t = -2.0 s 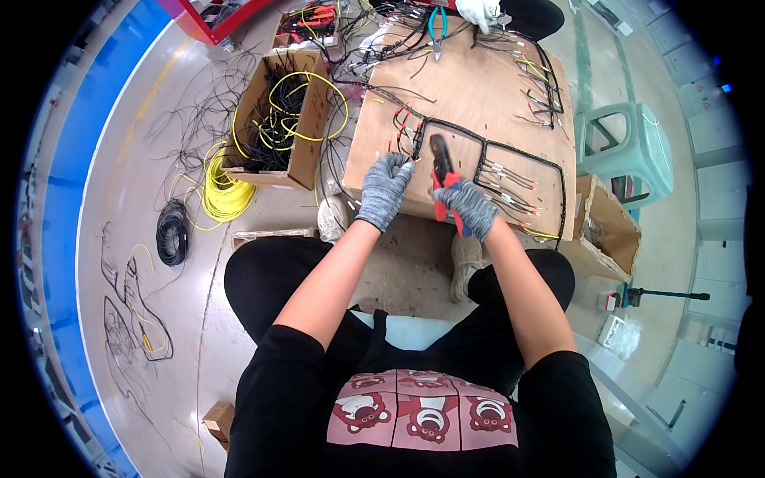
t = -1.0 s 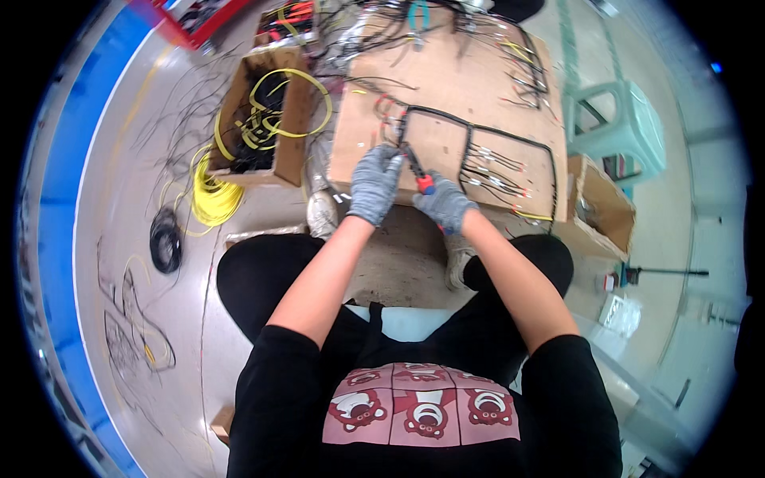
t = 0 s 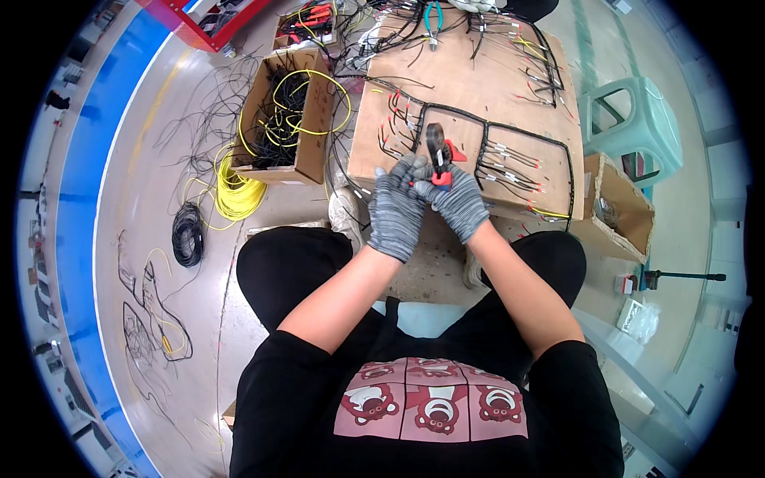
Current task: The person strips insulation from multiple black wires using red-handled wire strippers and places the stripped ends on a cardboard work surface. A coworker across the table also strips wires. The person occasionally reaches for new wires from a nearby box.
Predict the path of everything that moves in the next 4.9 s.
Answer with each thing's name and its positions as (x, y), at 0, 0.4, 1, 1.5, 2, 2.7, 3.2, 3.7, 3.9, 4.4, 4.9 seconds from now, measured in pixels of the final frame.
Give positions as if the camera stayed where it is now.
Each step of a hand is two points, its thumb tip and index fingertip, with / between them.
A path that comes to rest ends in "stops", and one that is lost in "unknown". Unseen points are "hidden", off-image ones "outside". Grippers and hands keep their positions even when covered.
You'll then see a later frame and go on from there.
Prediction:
red-handled crimping pliers: (442, 164) (435, 165) (468, 144) (470, 144) (467, 145) (458, 151) (472, 143) (453, 165) (449, 173) stops
left hand: (378, 167)/(411, 156) (405, 168)/(419, 160) (391, 157)/(385, 152) (423, 164)/(422, 158) stops
right hand: (419, 184)/(425, 172) (422, 183)/(430, 179) (446, 156)/(446, 153) (447, 150)/(444, 152) (445, 153)/(445, 152) (446, 164)/(453, 168) (462, 155)/(479, 124) (447, 181)/(445, 178) (444, 189)/(442, 186) (444, 195)/(446, 184) (446, 191)/(450, 176)

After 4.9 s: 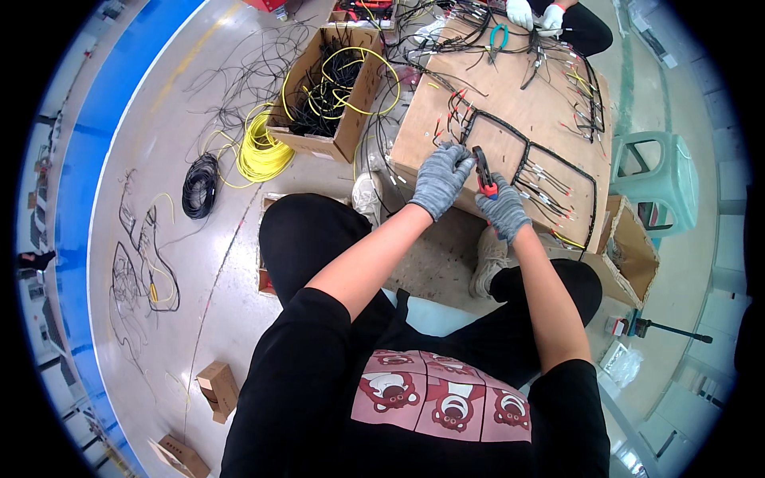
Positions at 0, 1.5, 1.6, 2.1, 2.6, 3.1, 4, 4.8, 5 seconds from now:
red-handled crimping pliers: (486, 183) (576, 196) stops
bunch of loose black wires: hidden hidden hidden hidden hidden hidden hidden (383, 141) (395, 156)
left hand: (469, 162)/(465, 156) (434, 174)/(429, 159) (432, 171)/(431, 152) (468, 176)/(467, 157) (435, 194)/(436, 179) (430, 213)/(432, 198) (402, 218)/(400, 208) (396, 147)/(400, 154) (401, 157)/(402, 156)
right hand: (481, 196)/(487, 184) (606, 242)/(605, 243) (586, 252)/(584, 253) (586, 250)/(583, 250) (531, 335)/(529, 333) (486, 351)/(490, 347) (479, 345)/(480, 349) (607, 329)/(609, 324) (573, 288)/(575, 277)

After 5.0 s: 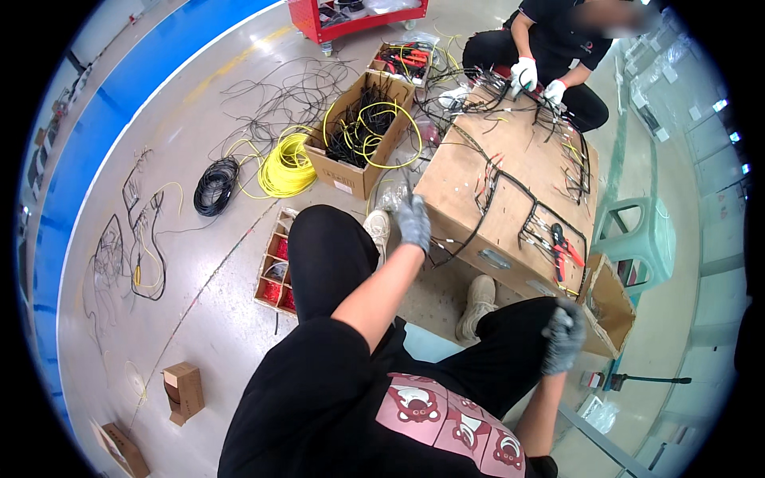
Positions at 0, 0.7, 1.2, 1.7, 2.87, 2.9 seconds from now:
bunch of loose black wires: (409, 194) (457, 217) (407, 216) (404, 213) hidden hidden
left hand: (414, 195)/(414, 196) (446, 229)/(453, 208) (362, 150)/(373, 150) (354, 154)/(356, 147) (439, 245)/(442, 236) (436, 245)/(437, 237)
right hand: (557, 308)/(558, 300) (451, 235)/(451, 232) (438, 246)/(443, 245) (440, 247)/(446, 246) (481, 243)/(476, 231) (475, 242)/(470, 230)

